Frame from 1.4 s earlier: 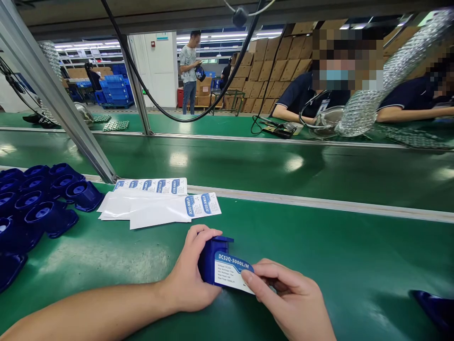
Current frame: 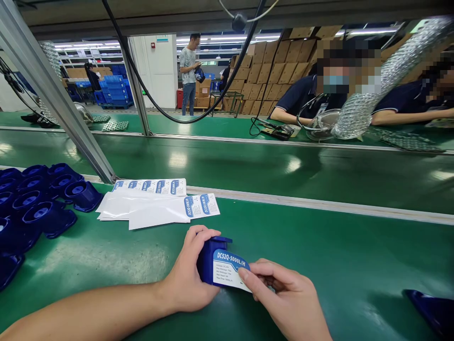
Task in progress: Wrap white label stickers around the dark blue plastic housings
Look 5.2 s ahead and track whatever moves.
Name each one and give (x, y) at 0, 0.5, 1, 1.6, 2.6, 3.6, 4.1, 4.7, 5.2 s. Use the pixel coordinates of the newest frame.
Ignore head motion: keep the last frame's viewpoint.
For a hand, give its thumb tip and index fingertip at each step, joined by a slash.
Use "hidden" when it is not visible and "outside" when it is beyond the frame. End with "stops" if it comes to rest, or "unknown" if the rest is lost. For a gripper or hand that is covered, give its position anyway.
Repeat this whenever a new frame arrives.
dark blue plastic housing: (212, 258) (213, 259) (213, 261) (222, 270) (223, 242) (222, 265) (225, 268) (222, 272) (221, 272)
white and blue label sticker: (232, 270) (232, 269) (233, 272) (236, 278) (232, 242) (228, 267) (230, 273) (229, 279) (226, 277)
left hand: (218, 279)/(222, 237) (221, 279)/(223, 238) (222, 280)/(225, 239) (218, 288)/(233, 250) (232, 281)/(207, 233) (226, 283)/(222, 253) (228, 284)/(223, 260) (226, 264)/(223, 248) (223, 250)/(220, 242)
right hand: (240, 269)/(243, 280) (245, 263)/(244, 245) (238, 261)/(232, 243) (219, 287)/(226, 243) (226, 270)/(237, 224) (227, 286)/(226, 249) (230, 289)/(228, 254) (232, 289)/(228, 269) (212, 296)/(220, 259)

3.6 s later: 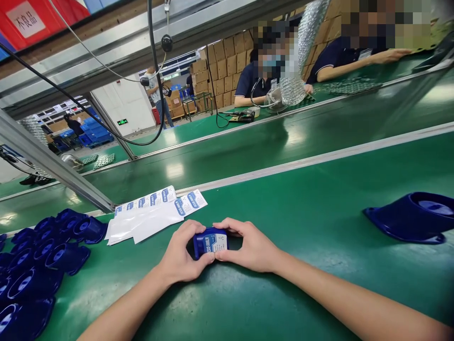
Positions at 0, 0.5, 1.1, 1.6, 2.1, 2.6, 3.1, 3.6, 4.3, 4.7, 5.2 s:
dark blue plastic housing: (210, 243) (212, 245) (210, 248) (211, 249) (209, 248) (211, 251) (211, 249) (212, 256) (206, 257) (204, 246) (206, 245)
white and blue label sticker: (214, 243) (217, 247) (216, 252) (216, 251) (214, 249) (215, 257) (215, 252) (214, 263) (208, 262) (204, 251) (207, 252)
left hand: (215, 256)/(206, 234) (217, 256)/(208, 239) (212, 241)/(208, 230) (206, 231)/(206, 227) (204, 236)/(206, 232) (202, 237)/(205, 229) (200, 239)/(205, 228) (199, 239)/(204, 229) (196, 235)/(199, 224) (175, 225)/(198, 223) (182, 228)/(201, 227)
right hand: (215, 257)/(213, 231) (217, 258)/(214, 234) (216, 257)/(216, 245) (209, 270)/(209, 240) (208, 263)/(218, 242) (207, 245)/(212, 245) (202, 261)/(214, 249) (200, 251)/(211, 248) (217, 245)/(209, 240) (212, 239)/(204, 230) (214, 241)/(209, 229)

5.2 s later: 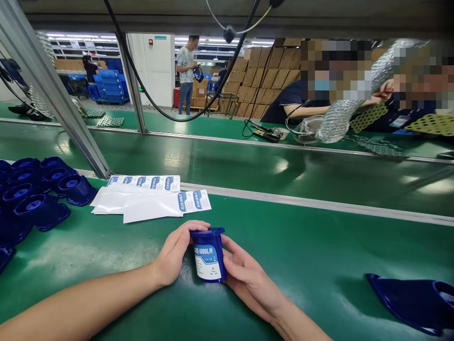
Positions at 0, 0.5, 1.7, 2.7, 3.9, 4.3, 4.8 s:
dark blue plastic housing: (209, 254) (208, 254) (204, 245) stops
white and blue label sticker: (207, 261) (206, 261) (214, 250) stops
left hand: (187, 227)/(207, 232) (188, 226)/(207, 230) (219, 277)/(196, 235) (215, 268)/(196, 236) stops
right hand: (221, 254)/(211, 236) (220, 253)/(210, 235) (227, 248)/(221, 246) (228, 245)/(222, 243) (226, 242)/(223, 242) (227, 242)/(223, 238) (227, 242)/(220, 239)

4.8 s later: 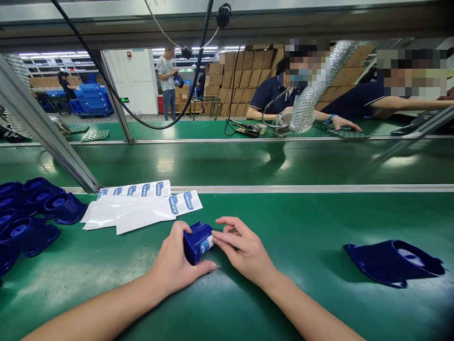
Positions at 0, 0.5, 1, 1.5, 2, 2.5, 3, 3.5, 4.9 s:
dark blue plastic housing: (197, 242) (198, 242) (200, 240) (199, 239) (198, 239) (197, 238) (201, 242) (198, 236) (196, 231)
left hand: (212, 264)/(189, 234) (212, 263)/(189, 233) (206, 254)/(191, 231) (202, 254)/(193, 231) (206, 263)/(193, 220) (209, 265)/(198, 221) (201, 256)/(205, 227) (205, 255)/(199, 209) (209, 249)/(195, 212)
right hand: (219, 237)/(211, 235) (218, 237)/(213, 238) (222, 232)/(219, 237) (222, 233)/(219, 240) (215, 241)/(207, 235) (215, 242)/(209, 232) (217, 241)/(217, 248) (217, 240)/(213, 234) (216, 237)/(216, 244)

